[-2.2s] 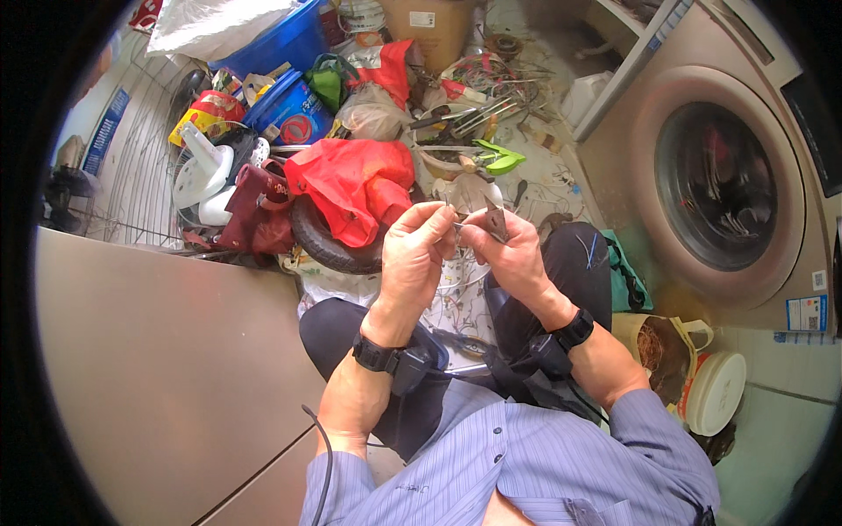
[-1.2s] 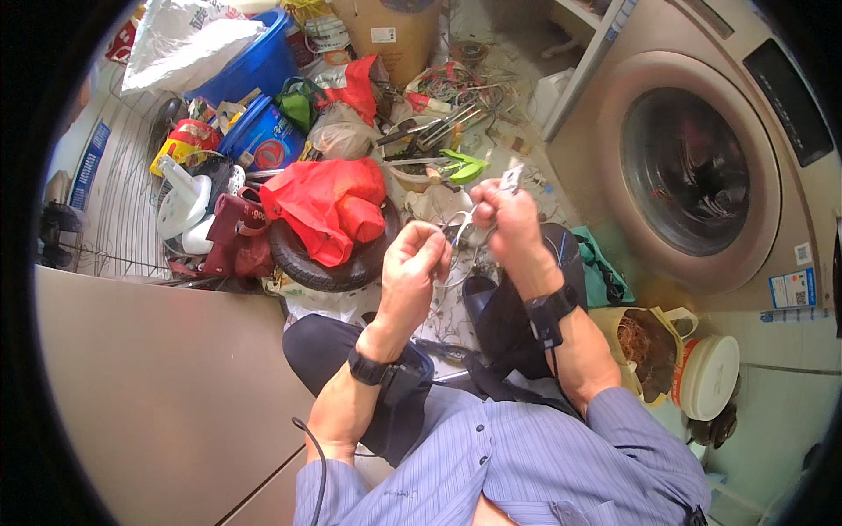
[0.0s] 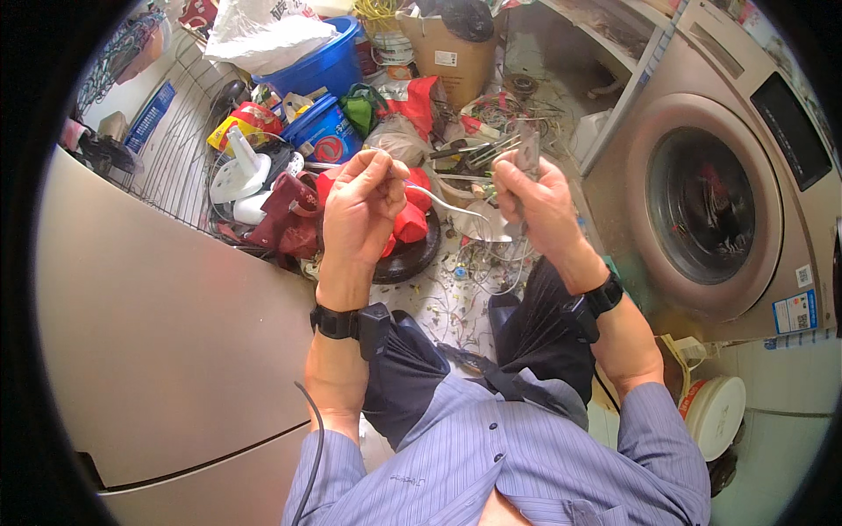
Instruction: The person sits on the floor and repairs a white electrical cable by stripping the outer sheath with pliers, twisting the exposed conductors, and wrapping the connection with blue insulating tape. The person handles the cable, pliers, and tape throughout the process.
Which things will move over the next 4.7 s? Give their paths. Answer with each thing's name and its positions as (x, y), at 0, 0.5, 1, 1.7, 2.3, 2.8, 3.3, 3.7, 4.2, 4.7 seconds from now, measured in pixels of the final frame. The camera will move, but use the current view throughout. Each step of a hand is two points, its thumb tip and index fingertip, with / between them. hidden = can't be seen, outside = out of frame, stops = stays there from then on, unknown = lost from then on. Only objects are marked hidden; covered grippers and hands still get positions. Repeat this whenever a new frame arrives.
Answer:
metal utility knife: (525, 164) (499, 135) (575, 167) (481, 226) (537, 271) (681, 268) (559, 170) (602, 99) (503, 207) (506, 199)
white sheathed cable: (454, 209) (495, 244) (482, 235) (427, 215) (417, 215) (406, 213) (448, 213) (453, 249) (443, 221) (430, 223)
thin white wire: hidden hidden hidden hidden (482, 262) (564, 255) (504, 181) (546, 131) (489, 231) (463, 202)
left hand: (369, 154)/(380, 157) (446, 209)/(466, 220) (453, 215)/(460, 218) (455, 216)/(456, 213) (363, 173)/(362, 176) (310, 190)/(317, 189) (413, 194)/(437, 199) (499, 253)/(510, 256) (475, 228)/(480, 230) (457, 222)/(468, 226)
right hand: (503, 162)/(501, 169) (468, 127)/(458, 136) (564, 147)/(553, 158) (464, 232)/(465, 241) (515, 287)/(520, 296) (659, 281)/(643, 288) (528, 177)/(508, 185) (572, 95)/(554, 100) (499, 211)/(502, 219) (481, 205)/(477, 197)

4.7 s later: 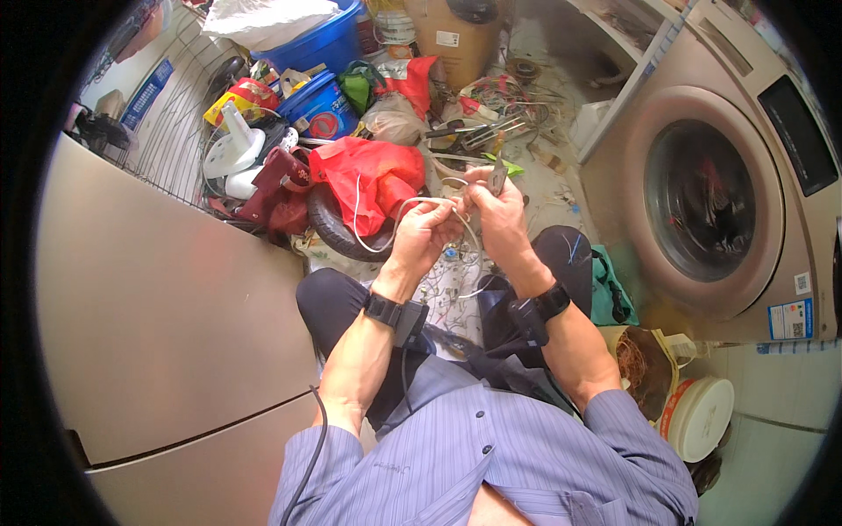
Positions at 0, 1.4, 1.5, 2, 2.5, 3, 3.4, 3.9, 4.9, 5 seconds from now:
metal utility knife: (497, 179) (756, 278) (775, 289) (798, 309) (571, 272) (502, 318) (499, 185) (437, 299) (466, 218) (460, 226)
white sheathed cable: (418, 200) (377, 202) (367, 208) (343, 244) (346, 221) (400, 203) (489, 244) (419, 238) (432, 203) (431, 211)
thin white wire: (454, 180) (644, 250) (648, 257) (653, 311) (560, 199) (488, 297) (529, 311) stops
left hand: (446, 200)/(458, 205) (280, 198)/(285, 197) (279, 204)/(283, 202) (261, 221)/(262, 219) (332, 157)/(338, 160) (411, 182)/(419, 188) (478, 285)/(479, 283) (419, 185)/(439, 189) (421, 190)/(434, 186) (416, 185)/(430, 184)
right hand: (472, 183)/(468, 175) (760, 256)/(765, 256) (774, 265)/(779, 267) (811, 288)/(813, 288) (585, 285)/(574, 269) (514, 312)/(512, 308) (478, 190)/(476, 198) (431, 311)/(431, 295) (445, 223)/(448, 219) (443, 227)/(446, 225)

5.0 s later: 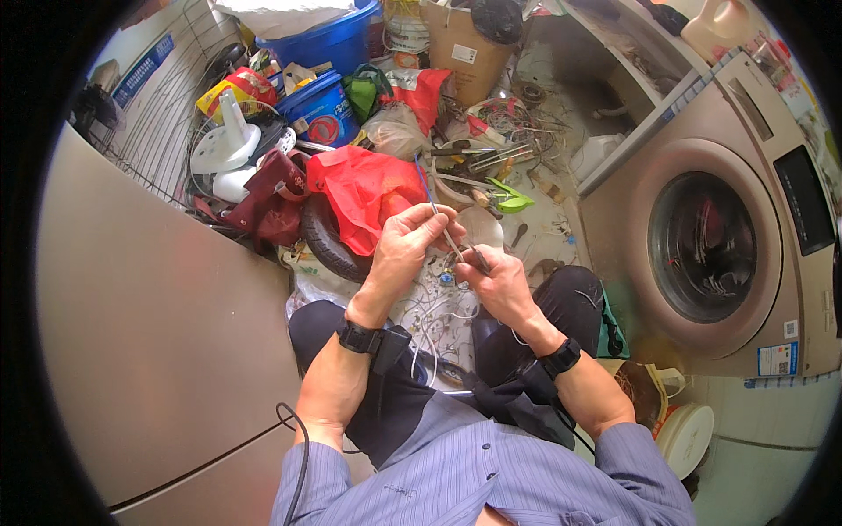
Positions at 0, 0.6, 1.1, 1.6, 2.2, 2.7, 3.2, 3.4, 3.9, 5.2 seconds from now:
metal utility knife: (480, 262) (491, 199) (560, 226) (737, 366) (584, 315) (533, 270) (535, 285) (625, 306) (646, 337) (584, 239)
white sheathed cable: (453, 245) (451, 263) (433, 226) (423, 239) (486, 219) (471, 234) (517, 231) (413, 233) (343, 260) (370, 305)
blue wire: (425, 184) (458, 225) (480, 230) (608, 316) (548, 343) (518, 272) (496, 276) (541, 282) (551, 297) (481, 244)
left hand: (443, 216)/(455, 215) (453, 238)/(464, 240) (377, 198)/(387, 196) (293, 203)/(302, 198) (363, 158)/(372, 157) (387, 180)/(409, 195) (477, 237)/(484, 240) (380, 180)/(383, 184) (228, 171)/(232, 175) (297, 314)/(296, 319)
right hand: (462, 262)/(464, 259) (466, 204)/(461, 212) (549, 208)/(546, 211) (737, 346)/(735, 347) (591, 329)/(593, 317) (522, 279)/(524, 278) (518, 293)/(520, 289) (600, 311)/(595, 312) (644, 338)/(645, 339) (552, 237)/(544, 246)

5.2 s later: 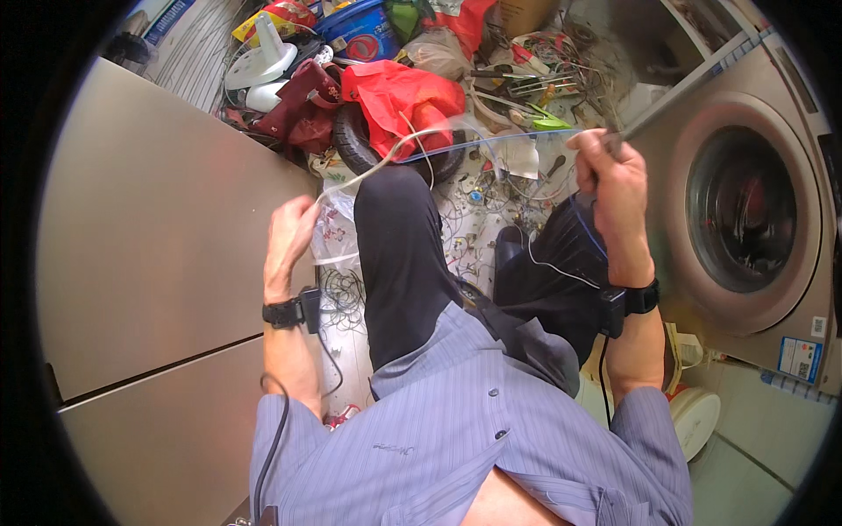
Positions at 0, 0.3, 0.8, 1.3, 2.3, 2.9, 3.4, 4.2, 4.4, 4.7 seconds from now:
metal utility knife: (610, 147) (616, 155) (642, 162) (649, 176) (476, 210) (488, 209) (485, 216) (539, 304) (531, 274) (509, 260)
white sheathed cable: (368, 171) (340, 295) (348, 318) (348, 318) hidden hidden hidden hidden hidden hidden
blue wire: (500, 137) (485, 202) (481, 210) (494, 217) (585, 214) (592, 214) (569, 210) (561, 262) (581, 251) (584, 247)
short white sheath piece: hidden hidden (356, 286) (370, 274) (449, 200) (446, 213) (461, 208) (405, 319) (340, 275) (307, 290)
left hand: (315, 209)/(313, 216) (309, 329)/(308, 332) (336, 310)/(337, 303) (364, 294)/(371, 286) (440, 211)/(442, 222) (447, 199)/(457, 193) (453, 213)/(455, 209) (405, 304)/(402, 311) (334, 261)/(334, 268) (286, 279)/(279, 275)
right hand: (576, 139)/(567, 148) (588, 147)/(582, 159) (611, 151)/(607, 160) (628, 167)/(627, 178) (457, 208)/(459, 202) (464, 209)/(461, 214) (465, 216)/(469, 207) (512, 312)/(516, 312) (505, 279)/(506, 281) (488, 265)/(493, 263)

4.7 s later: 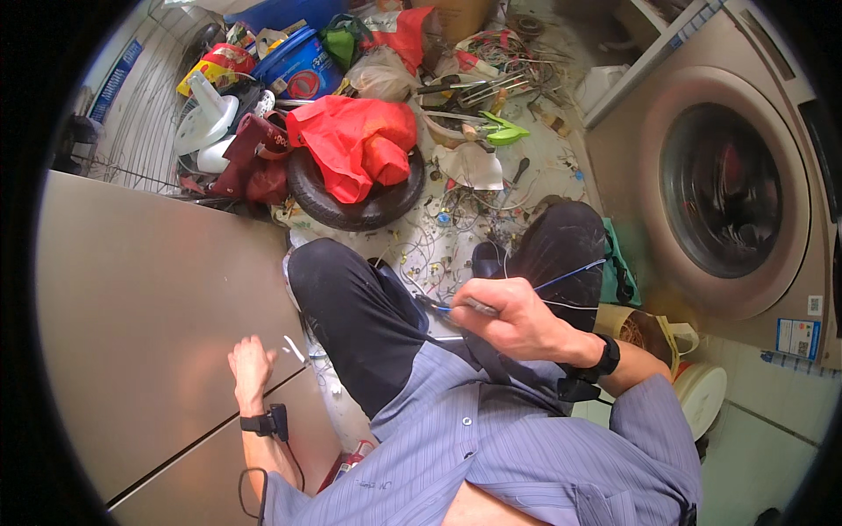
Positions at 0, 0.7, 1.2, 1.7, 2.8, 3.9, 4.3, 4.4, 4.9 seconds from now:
metal utility knife: (479, 308) (521, 282) (644, 227) (602, 216) (527, 237) (521, 244) (531, 242) stops
blue wire: (555, 280) (415, 281) (478, 253) (551, 230) (503, 233) (521, 240) (518, 253) (510, 261) (488, 281)
left hand: (272, 342)/(264, 340) (303, 286)/(306, 297) (254, 299)/(247, 295) (514, 247)/(511, 254) (481, 248)/(477, 268) (496, 262)/(493, 271) (478, 287)/(475, 293) (468, 296)/(465, 302) (414, 340)/(413, 345)
right hand: (458, 317)/(463, 312) (511, 290)/(518, 282) (630, 229)/(633, 224) (588, 220)/(592, 207) (522, 246)/(527, 228) (523, 258)/(531, 240) (533, 257)/(542, 239) stops

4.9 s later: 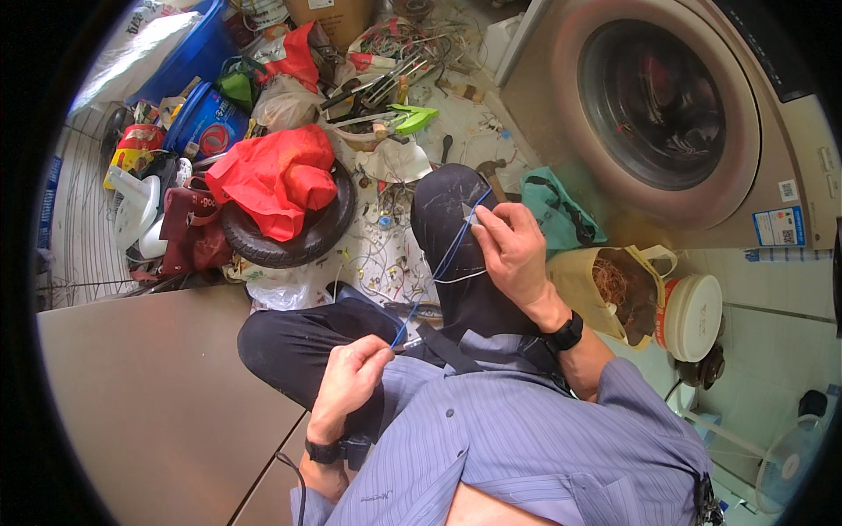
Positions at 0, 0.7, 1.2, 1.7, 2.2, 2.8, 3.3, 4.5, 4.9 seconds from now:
metal utility knife: (474, 217) (480, 211) (483, 215) (482, 215) (480, 216) (482, 214) (486, 216) (521, 217) (468, 182)
blue wire: (437, 272) (421, 277) (465, 232) (457, 248) (437, 268) (419, 285) (397, 298) (340, 190) (247, 242)
left hand: (387, 353)/(388, 357) (352, 373)/(344, 355) (447, 246)/(443, 246) (424, 293)/(419, 293) (372, 352)/(371, 355) (330, 398)/(331, 401) (297, 403)/(297, 406) (175, 164)/(183, 170) (127, 93)/(119, 129)

